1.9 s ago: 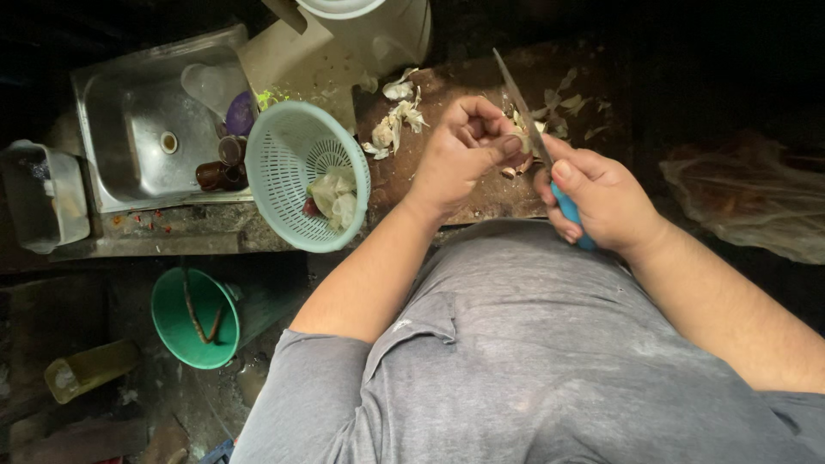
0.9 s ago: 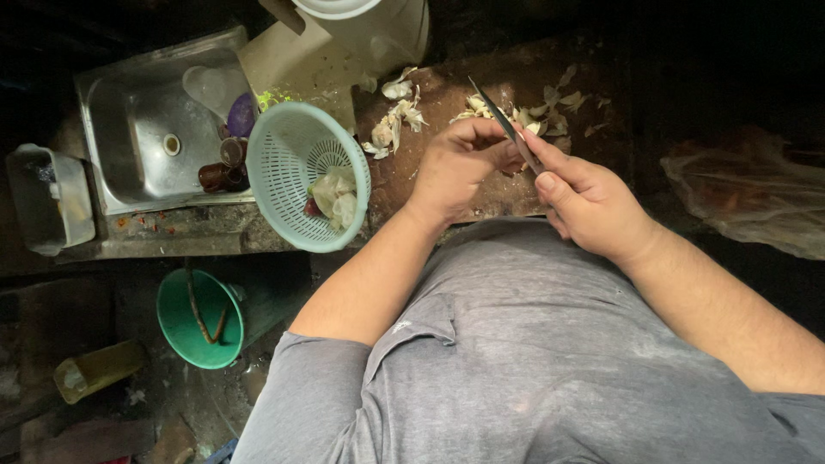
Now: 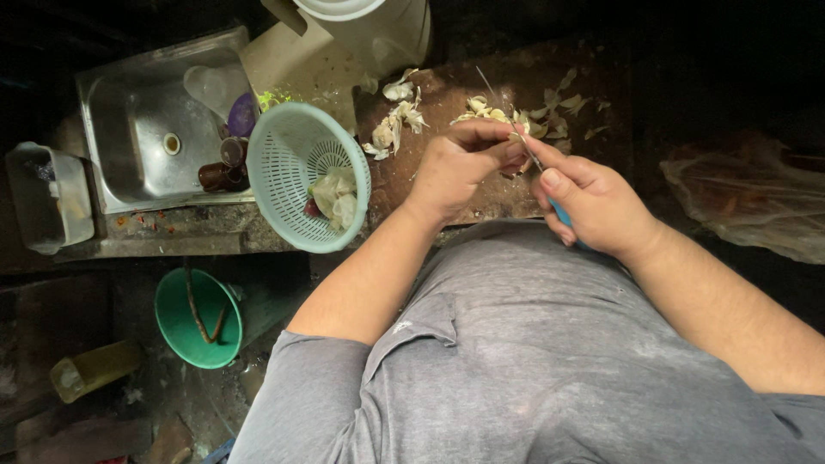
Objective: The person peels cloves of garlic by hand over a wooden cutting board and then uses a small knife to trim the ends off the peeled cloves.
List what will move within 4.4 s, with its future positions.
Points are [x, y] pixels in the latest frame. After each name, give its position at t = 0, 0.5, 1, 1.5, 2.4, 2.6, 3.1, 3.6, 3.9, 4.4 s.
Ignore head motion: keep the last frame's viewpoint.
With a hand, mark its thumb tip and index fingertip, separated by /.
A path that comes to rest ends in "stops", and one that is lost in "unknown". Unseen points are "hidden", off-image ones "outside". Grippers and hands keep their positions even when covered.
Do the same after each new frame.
blue-handled knife: [532, 159] [530, 154] [535, 152] [556, 142] [580, 145] [591, 143] [579, 148] [587, 146] [589, 142] [611, 134]
pale garlic clove: [516, 140] [510, 139] [509, 131] [490, 136] [457, 163] [452, 167] hidden hidden hidden hidden
left hand: [514, 149]/[517, 134] [501, 145]/[509, 128] [515, 140]/[517, 118] [500, 142]/[499, 101] [457, 183]/[462, 162] [453, 175]/[455, 157] [483, 126]/[486, 110] [486, 115]/[496, 104] [492, 136]/[508, 122] [497, 133]/[496, 119]
right hand: [545, 175]/[522, 138] [545, 167]/[520, 138] [549, 167]/[528, 133] [564, 152]/[550, 121] [578, 143]/[574, 129] [589, 142]/[581, 129] [577, 147]/[573, 135] [586, 145]/[580, 134] [589, 142]/[578, 137] [611, 133]/[604, 119]

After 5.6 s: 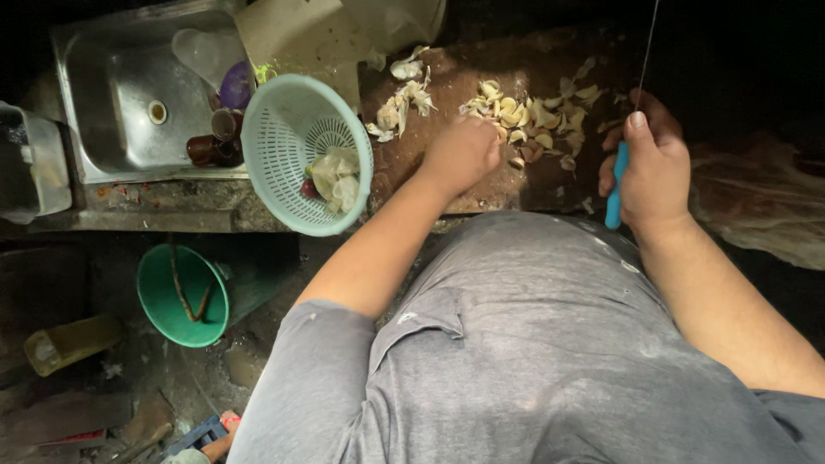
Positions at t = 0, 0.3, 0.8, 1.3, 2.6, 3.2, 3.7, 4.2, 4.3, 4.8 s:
blue-handled knife: [634, 116] [645, 119] [645, 124] [643, 119] [549, 139] [551, 147] [566, 147] [581, 128] [577, 134] [575, 136]
pinkish garlic clove: hidden hidden hidden [519, 138] [538, 134] [543, 138] [551, 136] [534, 114] [546, 121] [551, 132]
left hand: [494, 144]/[491, 142] [506, 133]/[510, 119] [518, 158]/[532, 149] [520, 144]/[515, 143] [531, 123]/[541, 116] [538, 131]/[541, 130] [537, 139]/[542, 132] [528, 106]/[529, 108] [532, 112]/[538, 116] [545, 137]/[557, 114]
right hand: [636, 113]/[629, 89] [647, 114]/[645, 91] [644, 125]/[639, 103] [645, 119]/[636, 97] [551, 171]/[549, 112] [556, 180]/[553, 120] [575, 172]/[553, 130] [591, 151]/[568, 112] [581, 151]/[565, 110] [585, 159]/[560, 122]

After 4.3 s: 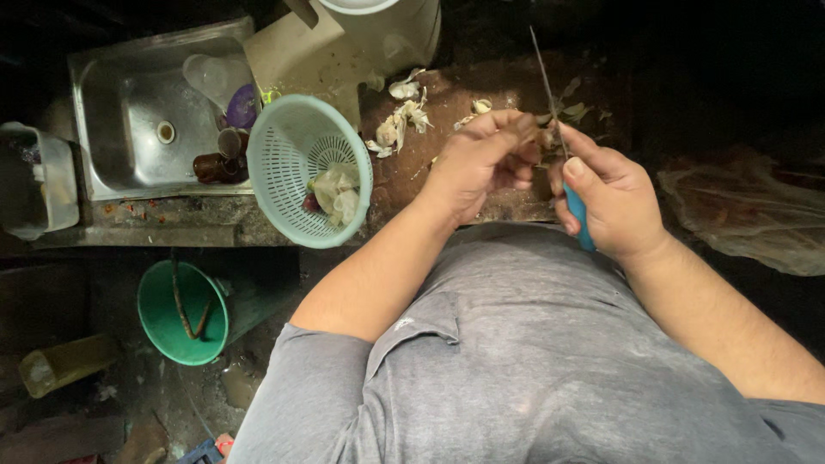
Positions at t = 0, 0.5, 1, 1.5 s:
blue-handled knife: [563, 144] [561, 146] [552, 157] [565, 148]
left hand: [521, 124]/[528, 129] [534, 148]/[545, 126] [532, 159]/[538, 142] [526, 154]/[538, 130]
right hand: [568, 160]/[552, 122] [571, 167]/[548, 133] [562, 179]/[543, 143] [571, 167]/[554, 130]

